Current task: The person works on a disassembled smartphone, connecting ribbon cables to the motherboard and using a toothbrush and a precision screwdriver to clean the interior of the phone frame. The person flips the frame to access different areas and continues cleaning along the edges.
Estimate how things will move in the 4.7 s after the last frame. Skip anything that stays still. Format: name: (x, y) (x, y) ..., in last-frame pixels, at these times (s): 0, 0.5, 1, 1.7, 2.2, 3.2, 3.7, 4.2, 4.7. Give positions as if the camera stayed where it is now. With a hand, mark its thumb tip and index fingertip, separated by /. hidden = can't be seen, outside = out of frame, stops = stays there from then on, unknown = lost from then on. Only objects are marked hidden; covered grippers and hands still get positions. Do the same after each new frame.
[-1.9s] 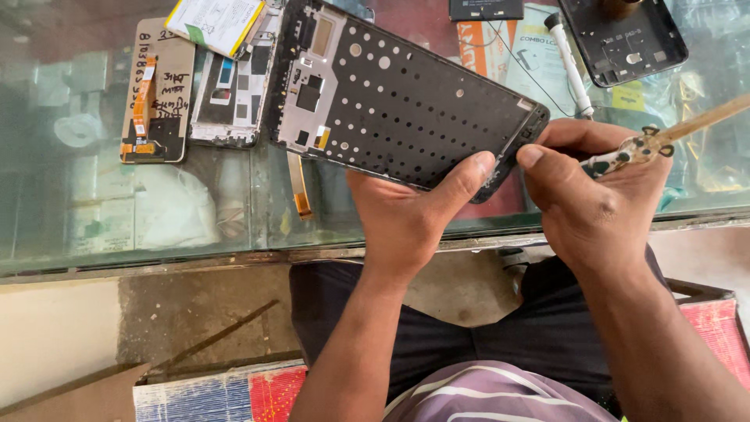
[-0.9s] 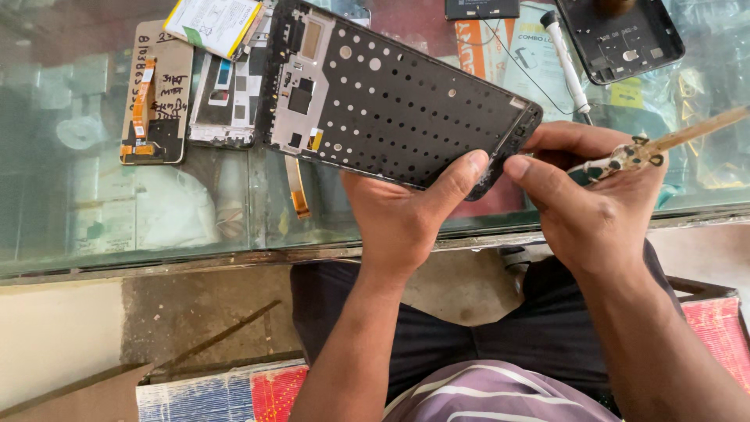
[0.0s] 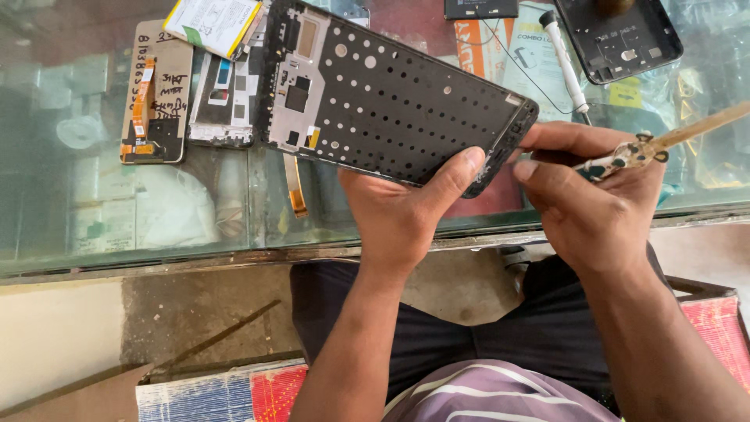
black perforated phone frame: (390, 98) (383, 98) (375, 100) (381, 100) (381, 100) (379, 104) (382, 102) (381, 103) (380, 113)
blue-bristled toothbrush: (642, 149) (706, 99) outside stops
left hand: (470, 153)/(459, 147) (463, 150)/(448, 141) (454, 152)/(439, 129) (462, 151)/(444, 129) (462, 141)/(441, 128) (463, 138)/(440, 121) (463, 141)/(440, 124) (467, 141)/(446, 130) (467, 138)/(447, 126)
right hand: (532, 169)/(525, 138) (745, 122)/(724, 114) (741, 124)/outside outside (668, 107)/(671, 82) (453, 197)/(526, 113) (453, 201)/(546, 133) (453, 200)/(528, 138) (556, 108)/(552, 89)

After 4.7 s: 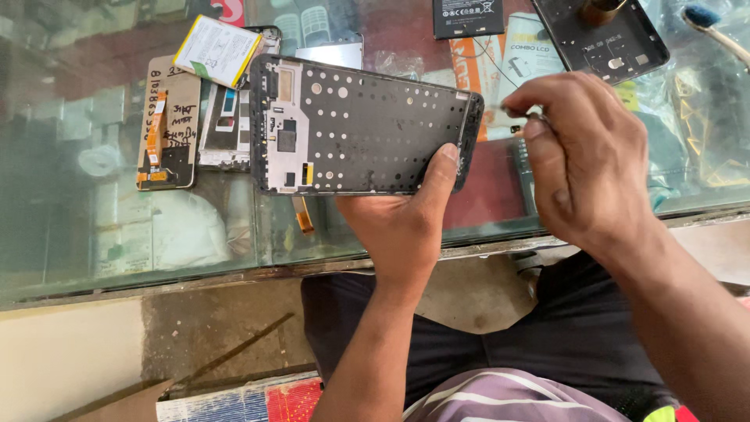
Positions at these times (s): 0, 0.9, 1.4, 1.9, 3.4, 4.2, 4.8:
white precision screwdriver: hidden (640, 147) (600, 150) (609, 153) (604, 162) (600, 172) (598, 169)
right hand: (528, 115)/(520, 98) (563, 142)/(571, 115) (539, 135)/(552, 130) (542, 138)/(556, 132) (540, 142)/(556, 139) (533, 152)/(549, 149) (532, 164)/(546, 149)

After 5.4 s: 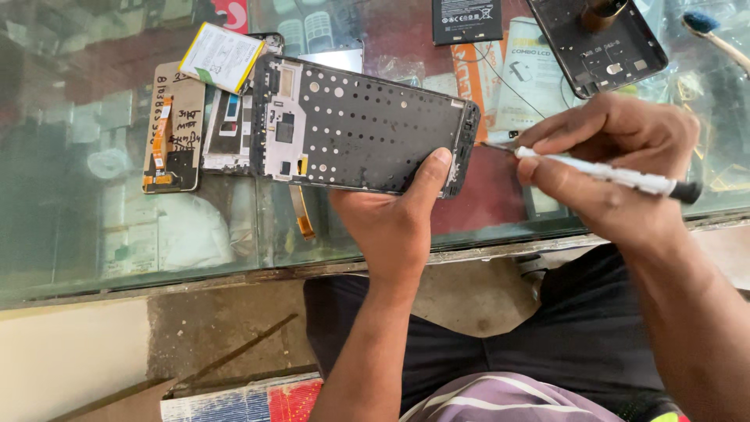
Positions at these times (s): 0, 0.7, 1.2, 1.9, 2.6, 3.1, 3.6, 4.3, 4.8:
white precision screwdriver: (595, 170) (611, 164) (596, 171) (593, 170) (594, 180) (586, 186) (588, 188) (594, 187) (585, 187)
right hand: (532, 158)/(547, 146) (539, 153)/(553, 147) (533, 156)/(548, 148) (528, 147)/(548, 144) (534, 156)/(551, 154) (526, 157)/(544, 150) (525, 167)/(540, 161) (535, 160)/(554, 162) (525, 162)/(545, 157)

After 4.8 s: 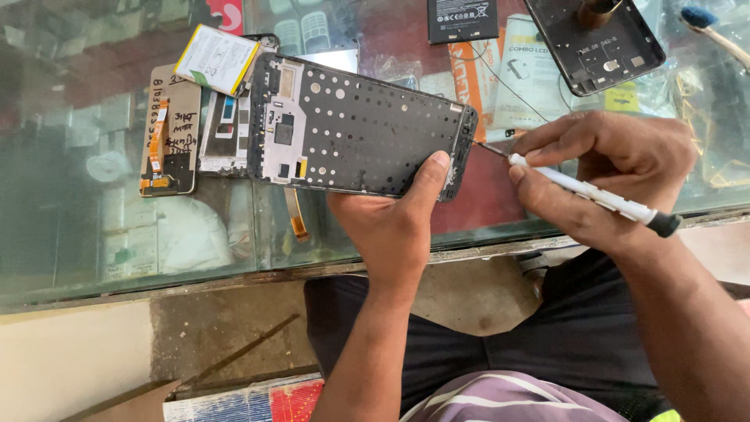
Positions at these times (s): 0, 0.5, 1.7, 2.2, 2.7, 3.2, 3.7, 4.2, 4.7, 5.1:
white precision screwdriver: (582, 189) (584, 185) (585, 188) (590, 186) (591, 187) (572, 243) (557, 230) (551, 230) (562, 221) (558, 221)
right hand: (522, 164)/(542, 159) (524, 164)/(541, 160) (519, 158)/(541, 157) (528, 167)/(545, 163) (524, 167)/(541, 163) (516, 215)/(531, 199) (505, 207)/(523, 195) (504, 207)/(524, 202) (510, 197)/(529, 187) (510, 190)/(529, 177)

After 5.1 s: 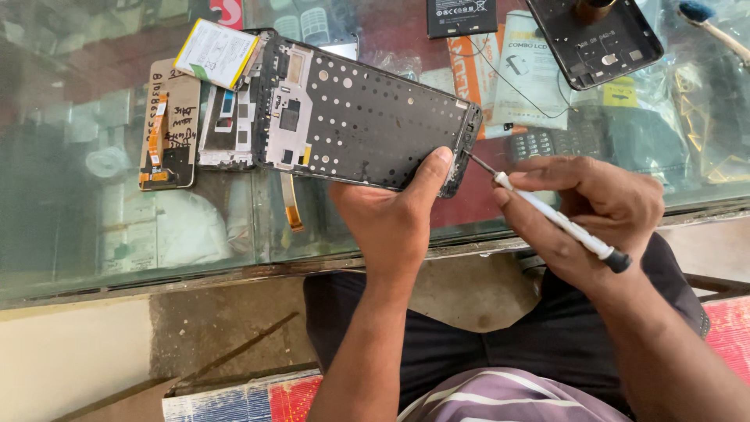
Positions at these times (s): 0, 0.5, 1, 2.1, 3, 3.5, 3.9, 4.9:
white precision screwdriver: (553, 215) (557, 216) (563, 207) (590, 143) (584, 194) (574, 201) (558, 219) (611, 167)
right hand: (505, 184)/(524, 171) (511, 196)/(528, 185) (507, 184)/(527, 177) (550, 143)/(540, 145) (535, 176)/(551, 170) (518, 179)/(540, 172) (514, 194)/(535, 187) (564, 147)/(558, 126)

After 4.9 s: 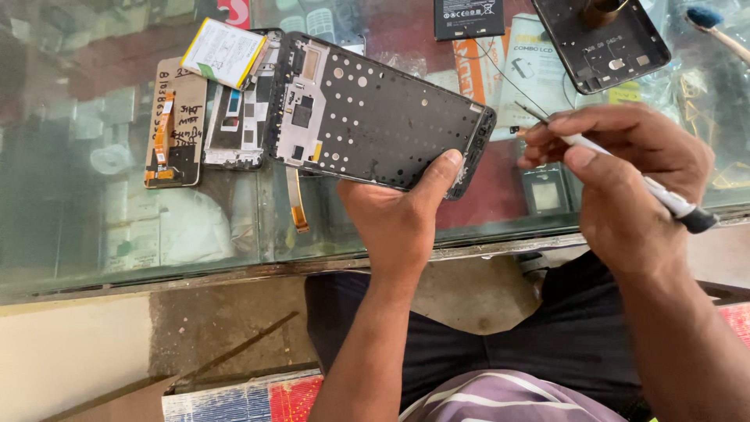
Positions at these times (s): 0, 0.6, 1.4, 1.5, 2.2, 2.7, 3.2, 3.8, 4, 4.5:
white precision screwdriver: (621, 168) (601, 181) (576, 200) (581, 195) (578, 203) (628, 198) (600, 199) (602, 191) (600, 193) (603, 179)
right hand: (575, 147)/(569, 125) (554, 156)/(581, 146) (550, 180)/(566, 177) (554, 178)/(570, 177) (542, 187)/(559, 183) (583, 176)/(599, 177) (573, 178)/(583, 180) (575, 171)/(585, 173) (570, 172)/(580, 177) (573, 166)/(589, 169)

